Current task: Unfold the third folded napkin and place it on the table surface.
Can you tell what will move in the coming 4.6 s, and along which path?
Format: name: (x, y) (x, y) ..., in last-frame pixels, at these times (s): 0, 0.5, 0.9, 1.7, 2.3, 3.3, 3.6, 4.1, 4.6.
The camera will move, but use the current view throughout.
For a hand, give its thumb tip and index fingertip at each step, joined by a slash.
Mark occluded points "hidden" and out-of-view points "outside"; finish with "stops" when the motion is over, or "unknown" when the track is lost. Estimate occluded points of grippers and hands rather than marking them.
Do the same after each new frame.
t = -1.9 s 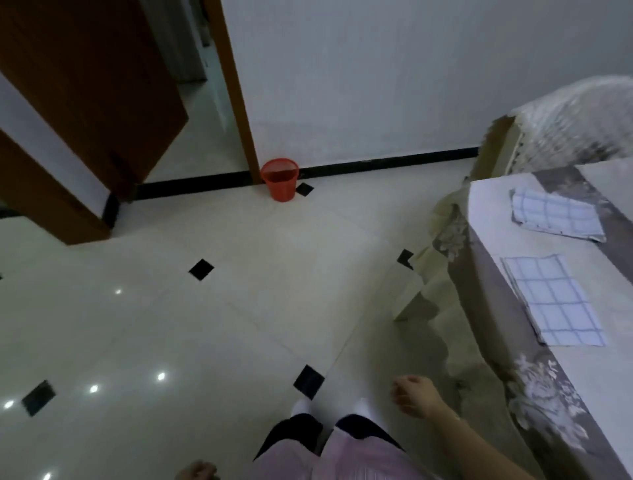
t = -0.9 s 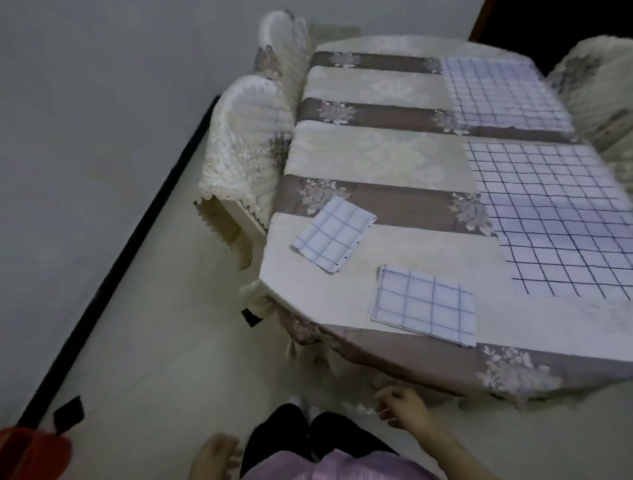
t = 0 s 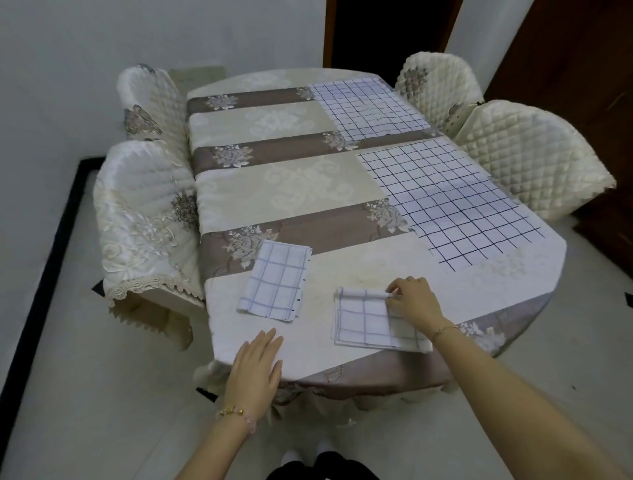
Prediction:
white grid-patterned napkin: (376, 320) (384, 300) (347, 303) (345, 270) (337, 293) (347, 306) (328, 311) (361, 336) (340, 342)
left hand: (279, 354)/(281, 331) (287, 340)/(282, 321) (321, 301)/(326, 299) (335, 301)/(340, 291) (335, 297)/(334, 292) (286, 295)/(280, 285) (379, 320)/(365, 296) (335, 300)/(337, 306) (286, 404)/(288, 386)
right hand: (390, 300)/(390, 294) (407, 297)/(405, 300) (373, 300)/(370, 298) (340, 295)/(327, 297) (348, 296)/(334, 300) (401, 292)/(393, 291) (378, 320)/(368, 321) (391, 325)/(389, 329) (414, 351)/(407, 348)

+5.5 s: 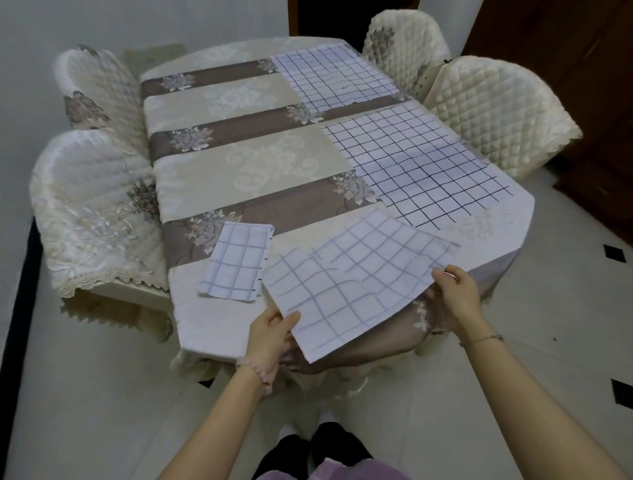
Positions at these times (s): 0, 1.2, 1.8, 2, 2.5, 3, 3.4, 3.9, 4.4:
white grid-patterned napkin: (356, 280) (369, 286) (332, 299) (337, 299) (339, 301) (328, 282) (238, 297) outside outside
left hand: (298, 314)/(300, 308) (317, 311)/(308, 321) (230, 297)/(226, 290) (227, 313)/(225, 303) (259, 281)/(246, 276) (195, 235)/(203, 250) (42, 339)/(56, 332) outside outside
right hand: (431, 272)/(438, 277) (311, 296)/(310, 305) (440, 317)/(435, 316) (452, 342)/(444, 337) (438, 295)/(436, 294) (456, 242)/(449, 245) (363, 223)/(366, 238) (93, 348)/(90, 360) outside

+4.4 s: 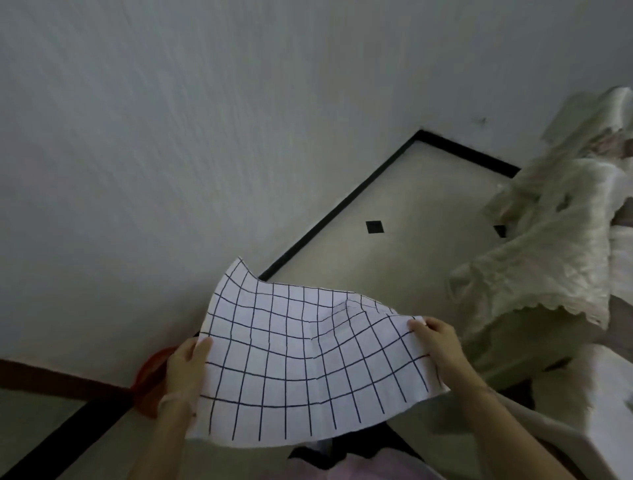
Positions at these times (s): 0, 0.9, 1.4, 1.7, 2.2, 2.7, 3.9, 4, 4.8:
white grid-patterned napkin: (312, 358) (401, 159) (460, 109) (496, 90) (617, 31) outside outside outside outside
left hand: (210, 338)/(214, 343) (354, 122)/(357, 125) (434, 80)/(433, 87) (478, 60)/(479, 62) outside outside outside outside outside
right hand: (410, 322)/(404, 329) (474, 157)/(469, 164) (525, 119)/(519, 117) (557, 102)/(550, 102) outside outside outside outside outside

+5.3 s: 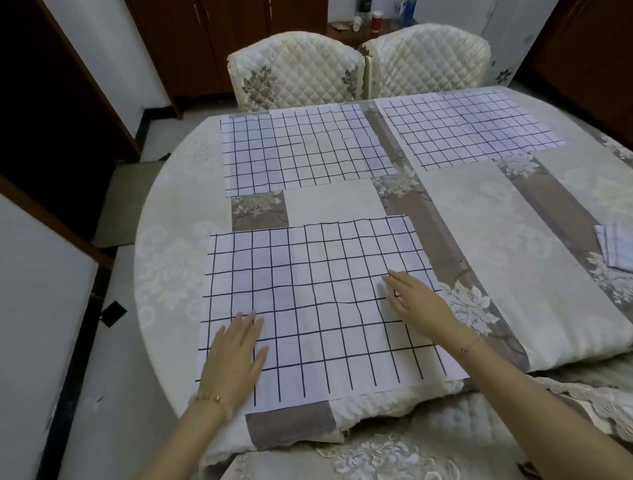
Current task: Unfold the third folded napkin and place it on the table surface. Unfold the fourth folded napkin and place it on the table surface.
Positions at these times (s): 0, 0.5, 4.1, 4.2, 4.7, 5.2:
left hand: (271, 342)/(260, 313) (280, 370)/(272, 371) unknown
right hand: (389, 292)/(384, 275) (402, 287)/(393, 269) outside outside outside (630, 227)/(600, 225)

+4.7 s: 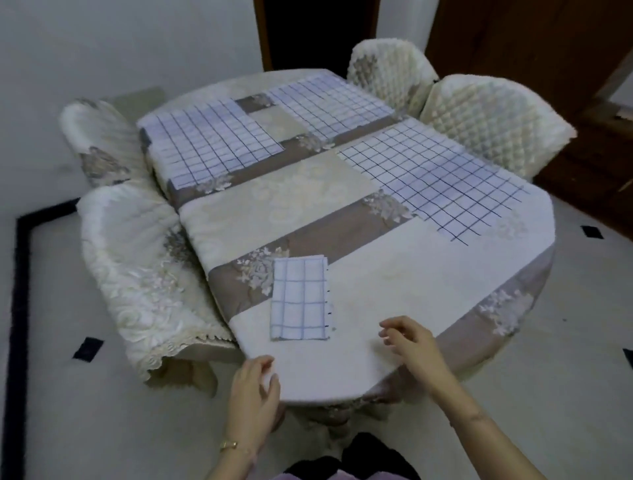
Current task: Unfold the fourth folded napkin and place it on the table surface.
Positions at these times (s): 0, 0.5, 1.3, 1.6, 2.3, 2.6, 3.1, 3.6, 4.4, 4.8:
white grid-patterned napkin: (300, 298) (300, 298) (334, 289) (331, 281) (338, 284) (343, 304) (356, 297) (328, 323) (336, 322) (350, 314)
left hand: (274, 378)/(277, 363) (288, 358)/(268, 338) (318, 313)/(307, 288) (365, 289)/(349, 263) (306, 272)/(321, 278) (270, 250)/(274, 274) (309, 312)/(314, 302) (282, 324)/(274, 319) (342, 297)/(353, 278) (288, 277)/(293, 274)
right hand: (389, 331)/(380, 328) (323, 267)/(323, 254) (356, 266)/(351, 263) (353, 275)/(337, 276) (361, 266)/(363, 268) (381, 247)/(383, 250) (389, 245)/(384, 248) (379, 315)/(368, 318) (349, 303)/(348, 277) (385, 275)/(383, 272)

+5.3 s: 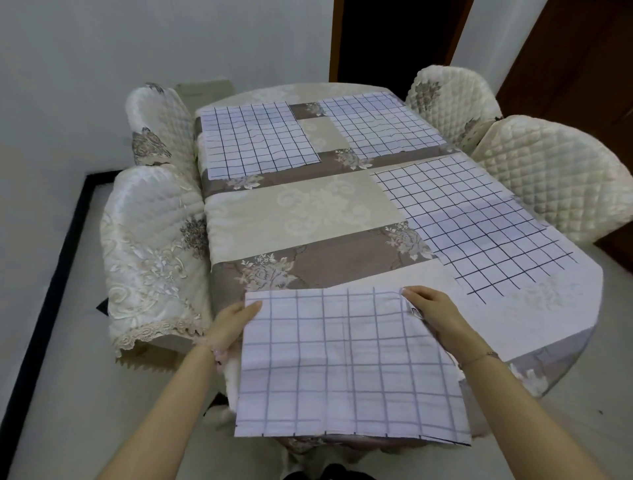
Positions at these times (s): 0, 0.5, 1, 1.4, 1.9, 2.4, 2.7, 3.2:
white grid-patterned napkin: (346, 363) (356, 355) (359, 362) (333, 348) (346, 326) (348, 334) (332, 334) (132, 425)
left hand: (262, 303)/(266, 311) (260, 394)/(264, 374) (284, 367)/(284, 364) (223, 322)/(224, 320) (251, 257)/(238, 260) (255, 328)/(256, 324) (201, 308)/(194, 301) outside
right hand: (401, 290)/(396, 296) (399, 292)/(397, 281) (284, 375)/(283, 371) (397, 287)/(393, 293) (440, 264)/(435, 273) (442, 322)/(439, 328) (448, 299)/(449, 311) (275, 309)/(271, 312)

